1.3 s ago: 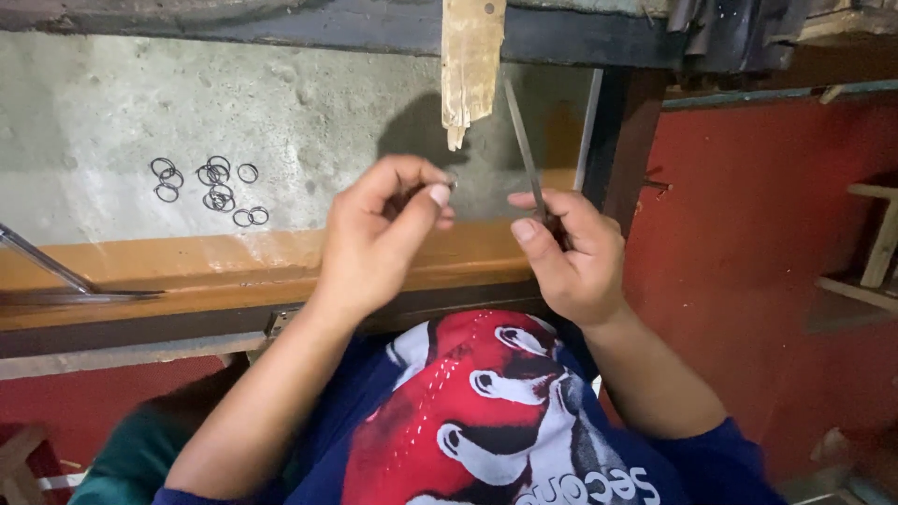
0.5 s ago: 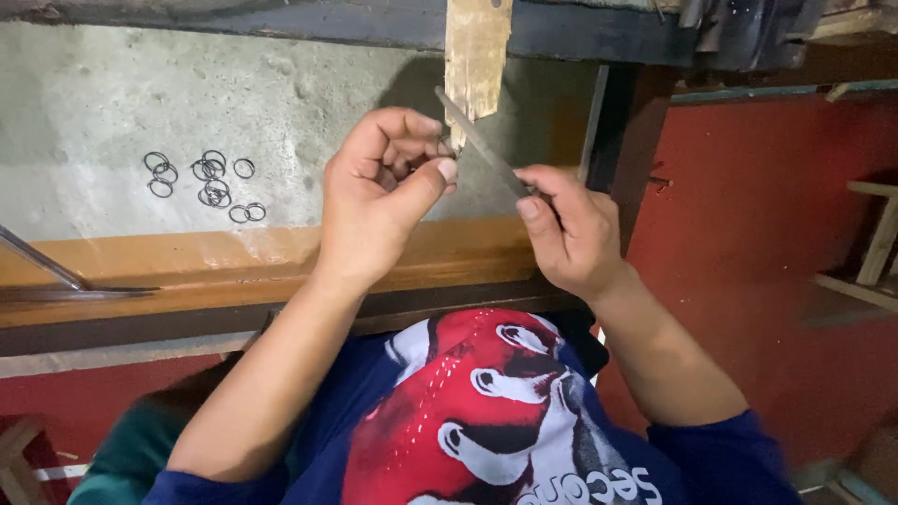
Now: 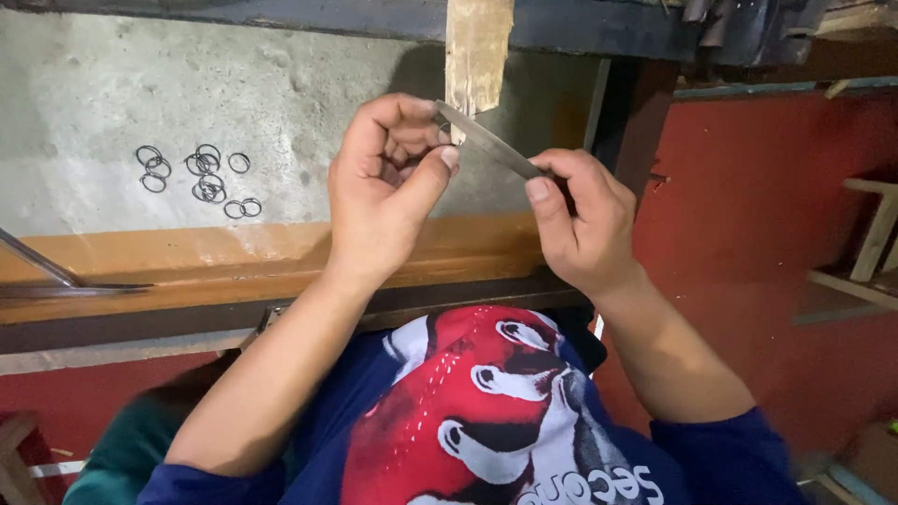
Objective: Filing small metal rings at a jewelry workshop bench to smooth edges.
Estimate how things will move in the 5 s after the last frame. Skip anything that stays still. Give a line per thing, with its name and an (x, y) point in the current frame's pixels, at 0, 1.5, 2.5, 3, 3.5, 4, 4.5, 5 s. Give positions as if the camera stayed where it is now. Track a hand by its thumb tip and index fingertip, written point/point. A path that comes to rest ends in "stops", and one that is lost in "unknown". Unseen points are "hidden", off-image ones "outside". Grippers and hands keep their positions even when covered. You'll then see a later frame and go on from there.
flat metal hand file: (500, 149) (451, 132) (469, 136) (558, 165) (512, 197) (513, 243) (507, 243) (507, 160)
small dark metal ring: (448, 142) hidden hidden (460, 150) (484, 232) (475, 211) (467, 190) (459, 170)
left hand: (447, 150)/(428, 110) (447, 150)/(410, 132) (448, 149)/(411, 121) (449, 161)/(446, 143) (470, 233)/(484, 221) (479, 240)/(483, 215) (478, 237)/(484, 224) (456, 174)/(457, 165)
right hand: (542, 176)/(533, 159) (505, 159)/(507, 153) (521, 165)/(520, 158) (588, 191)/(568, 188) (505, 227)/(499, 221) (504, 241)/(509, 239) (505, 243)/(504, 238) (540, 225)/(538, 182)

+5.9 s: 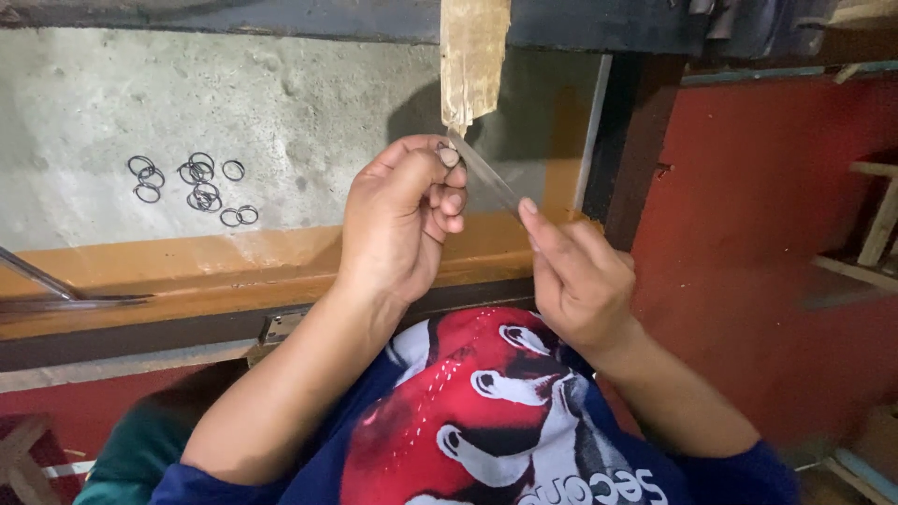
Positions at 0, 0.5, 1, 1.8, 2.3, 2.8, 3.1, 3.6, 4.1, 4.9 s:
flat metal hand file: (495, 185) (513, 192) (520, 184) (489, 163) (496, 169) (510, 189) (507, 192) (501, 177) (498, 171) (481, 113)
small dark metal ring: (449, 153) (456, 155) (446, 135) (450, 132) (463, 129) (462, 131) (463, 128) (462, 125) (464, 124) (467, 133)
left hand: (447, 162)/(449, 151) (451, 165)/(452, 148) (439, 142)/(447, 134) (444, 143)/(449, 147) (461, 150)/(467, 139) (463, 145)/(461, 141) (465, 139)/(465, 139) (469, 138)/(465, 141) (461, 139)/(460, 135) (457, 136)/(459, 133)
right hand: (540, 236)/(521, 210) (552, 245)/(538, 218) (554, 243)/(546, 206) (528, 224)/(512, 188) (537, 230)/(520, 195) (545, 258)/(534, 219) (543, 257)/(528, 221) (540, 247)/(520, 208) (531, 246)/(524, 203) (526, 198)/(514, 150)

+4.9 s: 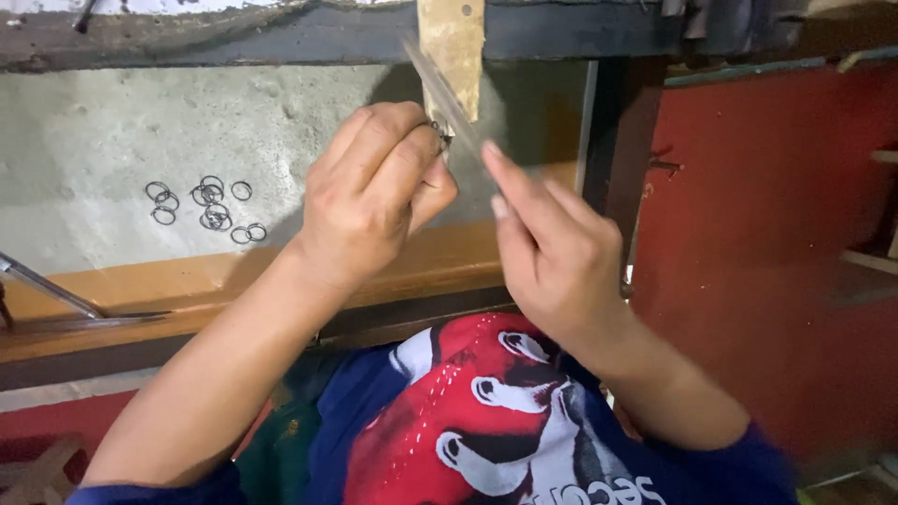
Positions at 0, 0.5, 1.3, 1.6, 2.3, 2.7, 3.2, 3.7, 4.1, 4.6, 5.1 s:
flat metal hand file: (456, 118) (454, 135) (459, 136) (453, 74) (473, 176) (492, 164) (482, 181) (470, 163) (464, 153) (462, 148) (506, 139)
small dark metal ring: (441, 137) (439, 138) (438, 134) (437, 140) (429, 138) (432, 140) (434, 142) (431, 142) (431, 141) (432, 142) (463, 243)
left hand: (432, 141)/(432, 138) (432, 141)/(433, 138) (428, 141)/(432, 141) (426, 140)/(430, 144) (429, 148)/(419, 151) (429, 147)/(423, 150) (432, 152)/(423, 153) (430, 146)/(422, 152) (430, 146)/(422, 152) (428, 148)/(424, 147) (462, 252)/(455, 254)
right hand: (506, 198)/(489, 152) (503, 214)/(488, 170) (509, 216)/(492, 170) (503, 168)/(488, 115) (514, 240)/(501, 202) (534, 239)/(524, 193) (524, 246)/(513, 209) (518, 229)/(501, 195) (514, 224)/(499, 181) (510, 221)/(496, 181) (508, 238)/(504, 176)

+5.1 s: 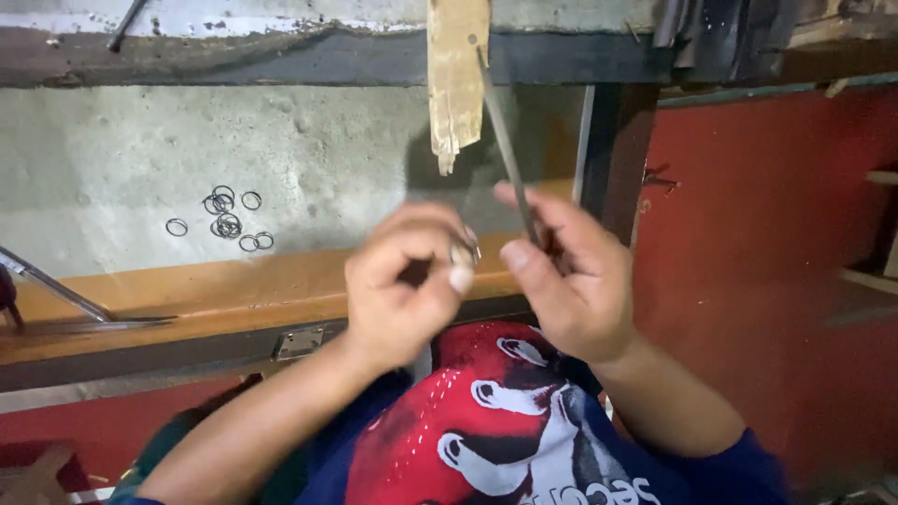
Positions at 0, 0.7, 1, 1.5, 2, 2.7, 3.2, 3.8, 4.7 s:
flat metal hand file: (509, 157) (506, 233) (503, 236) (526, 226) (514, 192) (462, 139) (460, 138) (445, 121) (442, 121)
small dark metal ring: (469, 252) (479, 300) (480, 298) (491, 296) (478, 253) (446, 160) stops
left hand: (467, 261)/(461, 263) (464, 317)/(476, 310) (465, 312)/(474, 302) (475, 301)/(491, 287) (463, 252)/(459, 236) (426, 153)/(429, 154) (428, 158)/(429, 155) (428, 158)/(432, 161) (429, 162)/(432, 171)
right hand: (511, 249)/(507, 191) (503, 306)/(492, 275) (504, 304)/(494, 274) (508, 291)/(499, 290) (541, 262)/(503, 247) (497, 199)/(471, 191) (492, 198)/(471, 193) (487, 184)/(465, 185) (489, 180)/(470, 190)

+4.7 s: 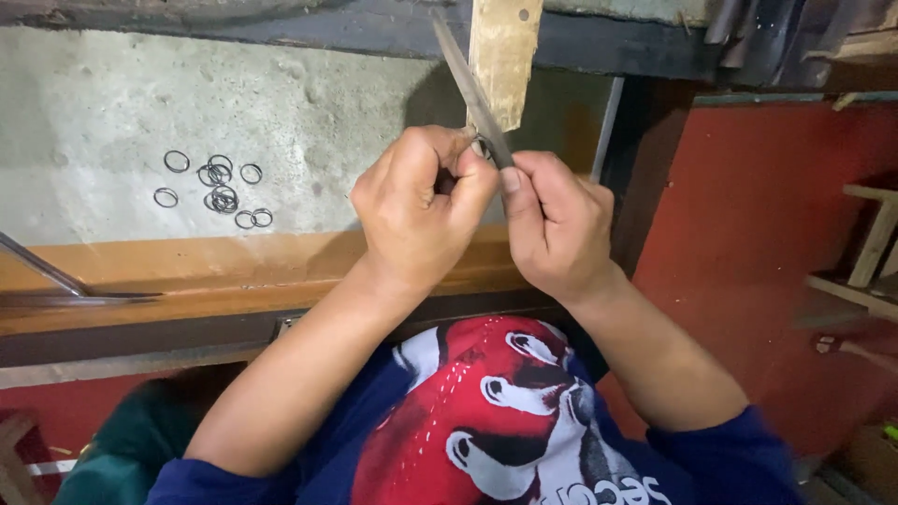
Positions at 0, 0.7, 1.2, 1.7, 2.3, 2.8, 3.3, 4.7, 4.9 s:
flat metal hand file: (476, 101) (499, 137) (500, 151) (501, 128) (477, 125) (507, 132) (482, 118) (563, 151) (567, 205)
small dark metal ring: (481, 149) (483, 146) (481, 145) (479, 149) (479, 150) (484, 145) (481, 145) (486, 161) (512, 252)
left hand: (458, 145)/(463, 156) (460, 144)/(461, 154) (459, 143)/(460, 153) (461, 145)/(466, 146) (459, 149)/(462, 159) (460, 145)/(460, 158) (459, 148)/(460, 155) (469, 166)/(471, 167) (509, 248)/(512, 242)
right hand: (521, 170)/(497, 178) (531, 189)/(517, 190) (538, 206)/(529, 208) (540, 184)/(533, 184) (519, 181)/(512, 175) (536, 185)/(527, 179) (520, 177)/(503, 178) (576, 208)/(553, 203) (535, 278)/(537, 251)

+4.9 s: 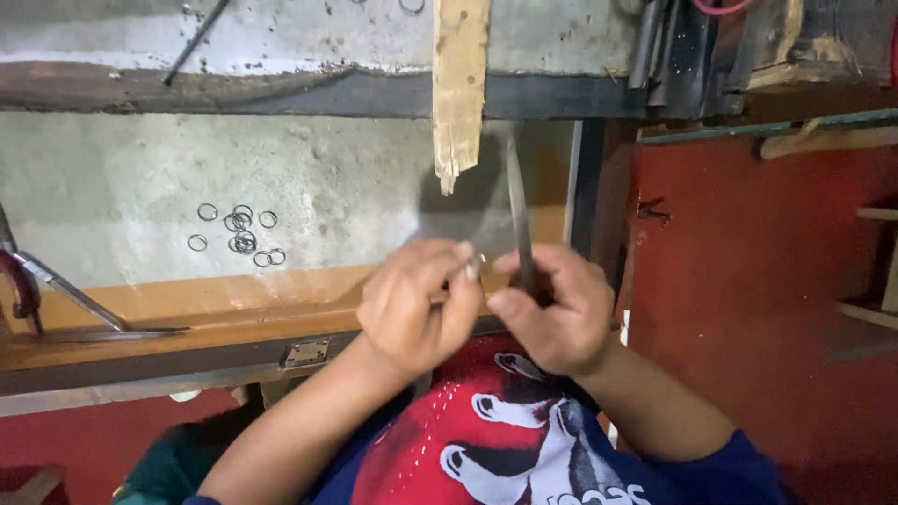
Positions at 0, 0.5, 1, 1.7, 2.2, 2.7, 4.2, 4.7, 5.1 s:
flat metal hand file: (521, 224) (565, 277) (569, 280) (540, 271) (534, 252) (511, 243) (495, 231) (489, 227) (481, 191)
small dark metal ring: (476, 264) (502, 334) (509, 349) (511, 346) (511, 341) (470, 301) (445, 181) stops
left hand: (473, 261)/(474, 255) (485, 336)/(482, 332) (492, 362)/(496, 357) (495, 369)/(489, 354) (507, 353)/(494, 336) (476, 313)/(456, 307) (446, 187)/(444, 189) stops
right hand: (499, 287)/(501, 264) (521, 336)/(519, 320) (526, 347)/(522, 322) (528, 342)/(514, 336) (526, 322)/(509, 322) (534, 315)/(521, 248) (528, 283)/(515, 235) (516, 272)/(498, 235) (515, 245)/(497, 210)

